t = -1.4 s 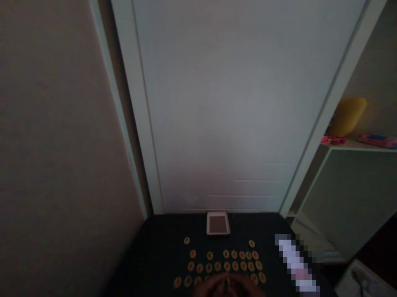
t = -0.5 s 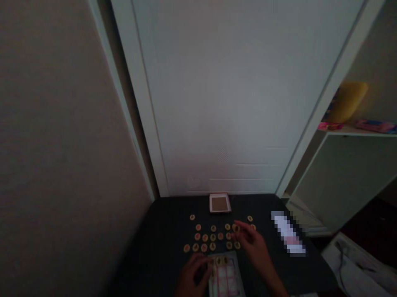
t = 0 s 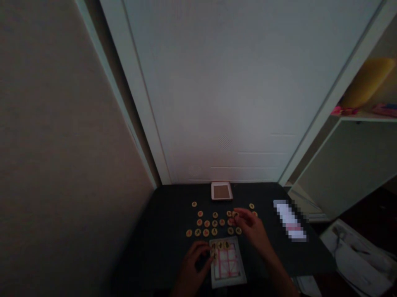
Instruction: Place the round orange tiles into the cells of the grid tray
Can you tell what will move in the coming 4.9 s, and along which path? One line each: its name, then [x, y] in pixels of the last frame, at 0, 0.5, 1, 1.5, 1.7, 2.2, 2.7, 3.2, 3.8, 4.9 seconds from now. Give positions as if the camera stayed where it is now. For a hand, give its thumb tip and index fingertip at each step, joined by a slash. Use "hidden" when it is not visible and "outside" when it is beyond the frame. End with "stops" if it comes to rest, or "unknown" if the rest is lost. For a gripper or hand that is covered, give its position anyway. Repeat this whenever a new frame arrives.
round orange tile with dark character: [236, 215] [239, 226] [239, 235] [233, 237] [230, 239] [229, 239] [228, 240] [227, 238] [229, 237] [241, 236]
left hand: [212, 258]/[213, 251] [212, 256]/[214, 251] [212, 253]/[214, 249] [225, 243]/[226, 236] [228, 242]/[228, 235] [228, 242]/[229, 237] [228, 242]/[225, 240] [229, 245]/[228, 236] [229, 239]/[227, 238] [215, 253]/[216, 241]
right hand: [237, 218]/[234, 211] [238, 228]/[237, 225] [242, 239]/[239, 230] [235, 243]/[232, 232] [232, 245]/[229, 235] [232, 245]/[229, 235] [230, 248]/[227, 239] [230, 244]/[228, 235] [231, 246]/[227, 238] [240, 240]/[238, 234]

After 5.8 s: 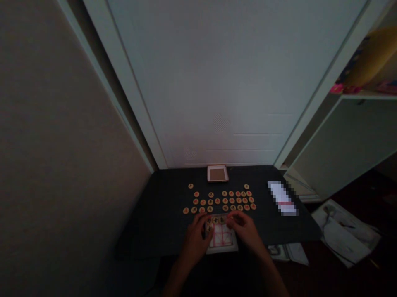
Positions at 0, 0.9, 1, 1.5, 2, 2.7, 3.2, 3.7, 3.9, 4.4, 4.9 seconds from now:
round orange tile with dark character: [229, 218] [237, 210] [239, 211] [237, 211] [234, 211] [228, 217] [226, 219] [227, 219] [224, 221] [219, 224] [217, 225]
left hand: [211, 228]/[212, 217] [205, 236]/[209, 226] [206, 236]/[210, 227] [207, 235]/[210, 224] [206, 233]/[211, 223] [207, 233]/[210, 223] [207, 232]/[210, 223] [206, 232]/[209, 223] [208, 231]/[211, 222] [217, 226]/[219, 225] [217, 228]/[218, 223]
right hand: [227, 220]/[228, 219] [237, 213]/[236, 208] [240, 211]/[239, 206] [240, 210]/[236, 206] [234, 214]/[234, 210] [229, 218]/[227, 216] [226, 221]/[225, 216] [230, 219]/[227, 217] [227, 225]/[225, 218] [221, 230]/[219, 226] [220, 230]/[217, 224]

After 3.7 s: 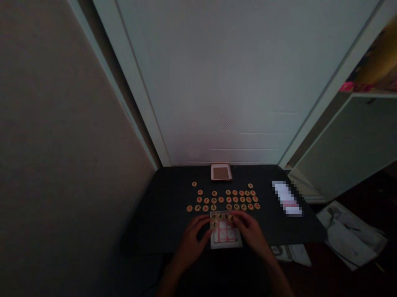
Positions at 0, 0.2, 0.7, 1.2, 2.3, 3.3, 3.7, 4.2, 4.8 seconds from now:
round orange tile with dark character: [231, 218] [228, 219] [222, 223] [221, 224] [221, 222] [221, 222] [219, 223] [222, 224] [226, 221]
left hand: [210, 230]/[213, 221] [212, 229]/[214, 220] [221, 225]/[222, 223] [221, 226]/[222, 221] [222, 228]/[221, 221] [222, 228]/[222, 220] [222, 226]/[220, 223] [221, 225]/[222, 221] [213, 225]/[214, 221]
right hand: [233, 218]/[230, 215] [231, 223]/[229, 216] [225, 229]/[222, 224] [224, 228]/[221, 222] [225, 227]/[220, 220] [225, 227]/[221, 220] [223, 229]/[219, 222] [223, 229]/[221, 220] [227, 225]/[226, 219]

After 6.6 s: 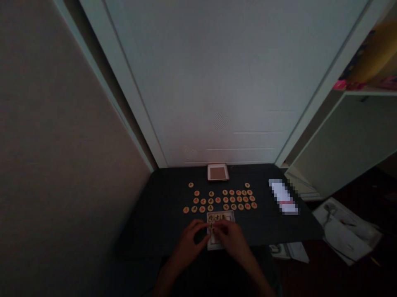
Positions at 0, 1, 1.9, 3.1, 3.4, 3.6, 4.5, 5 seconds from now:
right hand: [215, 229]/[212, 228] [216, 228]/[213, 230] [226, 233]/[229, 215] [229, 233]/[232, 221] [230, 231]/[231, 221] [229, 226]/[229, 220] [221, 220]/[223, 223] [222, 221]/[222, 223]

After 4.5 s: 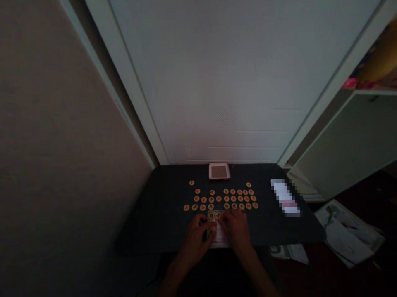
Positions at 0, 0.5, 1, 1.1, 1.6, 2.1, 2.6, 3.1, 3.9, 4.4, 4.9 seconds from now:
round orange tile with dark character: [246, 192] [246, 192] [246, 192] [246, 192] [246, 192] [246, 192] [246, 192] [246, 192] [244, 190] [239, 179] [238, 177]
left hand: [214, 232]/[217, 226] [214, 232]/[216, 224] [209, 226]/[210, 222] [212, 228]/[213, 223] [212, 226]/[213, 223] [210, 224]/[210, 223] [209, 222]/[209, 223] [210, 206]/[213, 206] [208, 217]/[212, 219] [205, 216]/[208, 218] [205, 210]/[208, 211]
right hand: [221, 220]/[223, 222] [222, 220]/[222, 223] [240, 220]/[236, 219] [239, 221]/[236, 220] [233, 225]/[230, 228] [232, 226]/[231, 229] [233, 225]/[231, 228] [233, 224]/[231, 227] [247, 190]/[244, 191] [242, 178]/[239, 178] [241, 178]/[237, 178]

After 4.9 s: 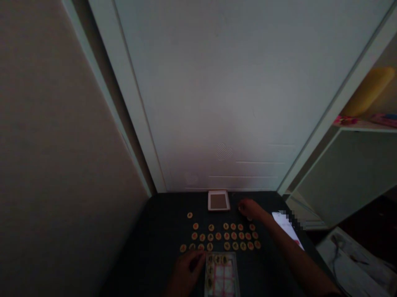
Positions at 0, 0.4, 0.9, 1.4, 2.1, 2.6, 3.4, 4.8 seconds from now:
round orange tile with dark character: [240, 209] [234, 219] [223, 232] [224, 236] [224, 239] [222, 239] [229, 247] [227, 254]
left hand: [206, 256]/[209, 256] [220, 233]/[225, 233] [226, 234]/[227, 234] [228, 238]/[232, 237] [224, 240]/[226, 236] [224, 242]/[222, 238] [212, 265]/[214, 256] [226, 257]/[227, 252]
right hand: [243, 210]/[239, 210] [237, 225]/[232, 220] [229, 241]/[221, 230] [229, 249]/[224, 235] [228, 247]/[223, 233] [226, 251]/[222, 236] [233, 249]/[230, 246] [231, 260]/[229, 250]

